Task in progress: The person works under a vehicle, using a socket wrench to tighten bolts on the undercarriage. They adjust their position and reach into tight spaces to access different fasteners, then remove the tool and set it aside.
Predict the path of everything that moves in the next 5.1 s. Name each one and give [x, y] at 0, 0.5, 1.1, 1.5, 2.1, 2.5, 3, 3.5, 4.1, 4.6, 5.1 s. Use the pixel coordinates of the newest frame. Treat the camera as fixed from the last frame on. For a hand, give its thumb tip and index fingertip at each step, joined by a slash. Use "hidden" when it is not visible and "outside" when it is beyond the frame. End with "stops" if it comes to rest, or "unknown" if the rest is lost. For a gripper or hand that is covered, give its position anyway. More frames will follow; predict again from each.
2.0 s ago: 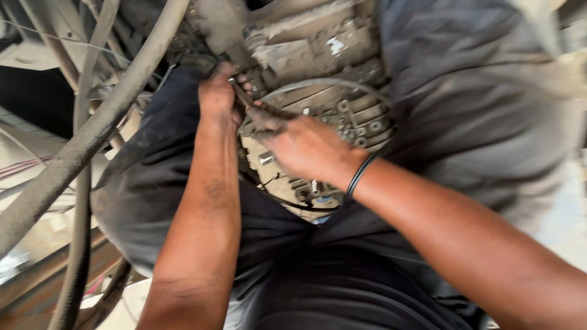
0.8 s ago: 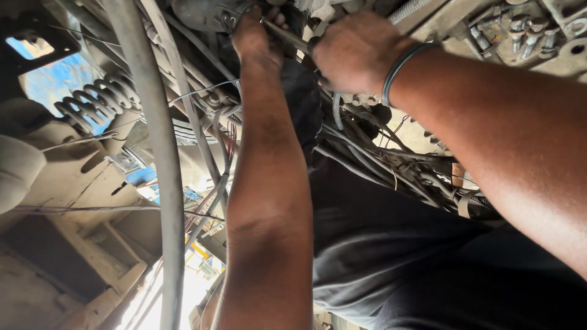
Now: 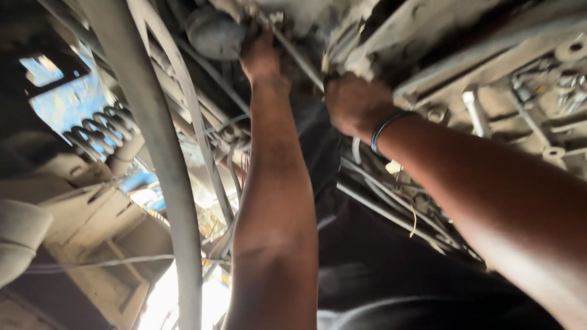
L-shaped metal socket wrench: [299, 60] [305, 53] [298, 50] [299, 56] [301, 46] [306, 52] [309, 50] [301, 48] [307, 49] [311, 59] [310, 57]
left hand: [266, 26]/[267, 23] [306, 31]/[304, 38] [316, 52]/[306, 59] [311, 56]/[313, 59] [319, 50]/[315, 49] [315, 61]/[321, 58] [323, 59]/[325, 56] [315, 58]/[304, 56] [320, 67]/[322, 58] [325, 74]/[322, 72] [329, 67]/[324, 65]
right hand: [340, 100]/[339, 99] [332, 86]/[336, 92] [333, 105]/[337, 111] [340, 112]/[349, 118] [326, 85]/[334, 102] [334, 96]/[337, 101] [331, 90]/[326, 95] [330, 110]/[336, 117] [336, 76]/[338, 90] [333, 87]/[337, 87] [337, 112]/[341, 113]

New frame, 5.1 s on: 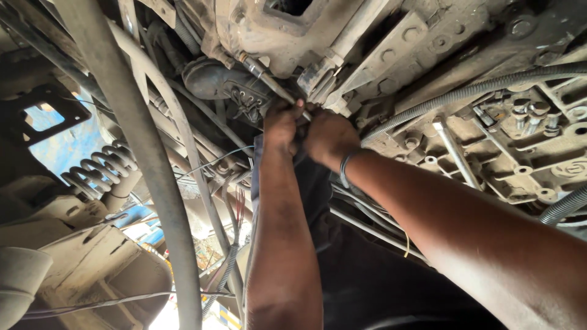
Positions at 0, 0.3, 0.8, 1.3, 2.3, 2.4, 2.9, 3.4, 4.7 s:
L-shaped metal socket wrench: [283, 93] [279, 88] [270, 94] [281, 96] [277, 99] [279, 98] [277, 94] [279, 96] [284, 99]
left hand: [302, 101]/[298, 99] [299, 95]/[293, 96] [288, 101]/[288, 99] [292, 104]/[296, 103] [296, 109]/[293, 110] [298, 110]/[291, 109] [296, 102]/[290, 97] [290, 102]/[290, 100] [296, 107]/[291, 106]
right hand: [318, 140]/[323, 141] [306, 123]/[310, 129] [309, 145]/[317, 151] [313, 127]/[318, 128] [315, 153]/[316, 158] [318, 154]/[320, 157] [308, 134]/[321, 141] [304, 149]/[311, 153] [308, 133]/[316, 137]

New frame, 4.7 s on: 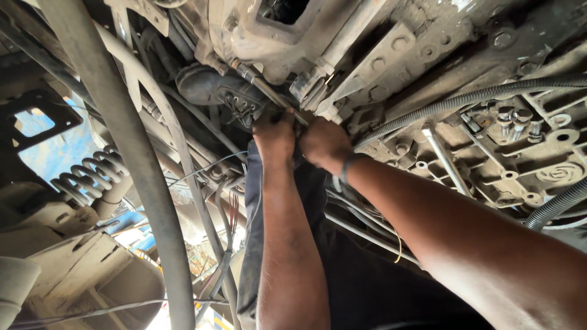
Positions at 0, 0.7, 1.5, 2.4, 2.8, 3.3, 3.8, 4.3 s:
L-shaped metal socket wrench: [277, 101] [273, 100] [268, 92] [270, 100] [265, 100] [278, 101] [268, 103] [273, 97]
left hand: [289, 109]/[284, 108] [288, 106]/[289, 101] [281, 100]/[281, 98] [286, 108]/[280, 106] [281, 107]/[277, 101] [295, 125]/[302, 119] [296, 114]/[295, 109] [303, 122]/[279, 114]
right hand: [301, 134]/[310, 138] [303, 150]/[308, 153] [309, 148]/[313, 151] [307, 136]/[311, 140] [301, 130]/[304, 133] [306, 125]/[310, 124] [307, 113]/[299, 108] [300, 114]/[307, 116]

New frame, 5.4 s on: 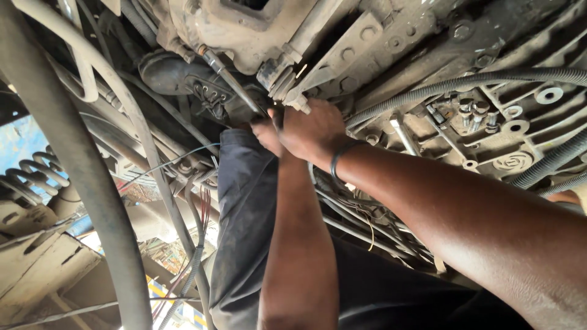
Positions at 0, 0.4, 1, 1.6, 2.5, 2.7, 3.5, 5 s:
L-shaped metal socket wrench: [245, 96] [253, 101] [249, 102] [258, 97] [250, 100] [253, 110] [249, 107] [249, 105]
left hand: [276, 104]/[277, 99] [275, 137]/[285, 117] [280, 121]/[276, 121] [269, 140]/[281, 118] [281, 122]/[286, 118] [287, 137]/[288, 124] [286, 118]/[285, 120] [276, 132]/[279, 122]
right hand: [266, 115]/[288, 126] [278, 123]/[282, 110] [273, 130]/[295, 130] [271, 116]/[284, 105] [270, 131]/[288, 134] [281, 136]/[283, 127] [273, 123]/[289, 131] [273, 135]/[281, 133]

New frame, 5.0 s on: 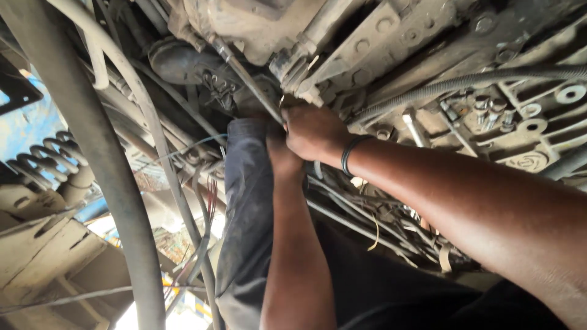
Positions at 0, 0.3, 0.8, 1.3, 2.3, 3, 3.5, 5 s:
L-shaped metal socket wrench: [261, 98] [258, 99] [258, 105] [265, 94] [259, 90] [269, 89] [268, 101] [270, 87]
left hand: [286, 126]/[289, 116] [271, 132]/[287, 130] [285, 123]/[293, 114] [292, 119]/[286, 115] [281, 120]/[291, 121] [293, 130]/[300, 113] [305, 117]/[296, 111] [302, 120]/[288, 123]
right hand: [284, 129]/[291, 127] [286, 133]/[290, 131] [286, 127]/[298, 115] [285, 116]/[290, 117] [278, 123]/[300, 137] [291, 121]/[293, 117] [306, 116]/[310, 116] [280, 108]/[292, 118]

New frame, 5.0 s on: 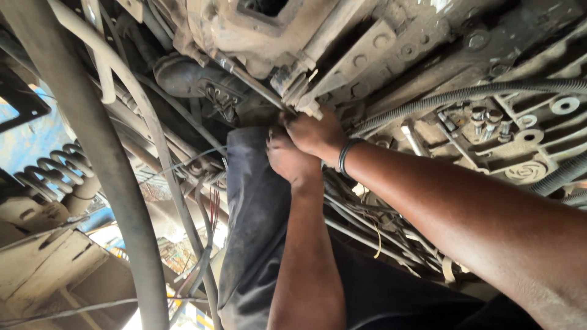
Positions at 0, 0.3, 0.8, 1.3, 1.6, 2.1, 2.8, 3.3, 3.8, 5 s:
L-shaped metal socket wrench: [267, 94] [261, 99] [260, 87] [265, 99] [262, 106] [260, 98] [268, 96] [271, 97] [267, 100] [259, 105]
left hand: [299, 126]/[286, 129] [265, 117]/[275, 110] [288, 92]/[288, 101] [272, 97]/[278, 98] [259, 115]/[274, 112] [263, 111]/[264, 105] [274, 105]/[278, 96] [276, 99]/[277, 95] [277, 103]/[277, 100] [255, 112]/[272, 111]
right hand: [277, 115]/[290, 125] [273, 118]/[292, 141] [303, 118]/[310, 126] [295, 140]/[299, 143] [285, 133]/[285, 140] [283, 139]/[288, 139] [294, 148]/[301, 138] [299, 134]/[305, 138] [297, 137]/[304, 125] [286, 155]/[300, 144]

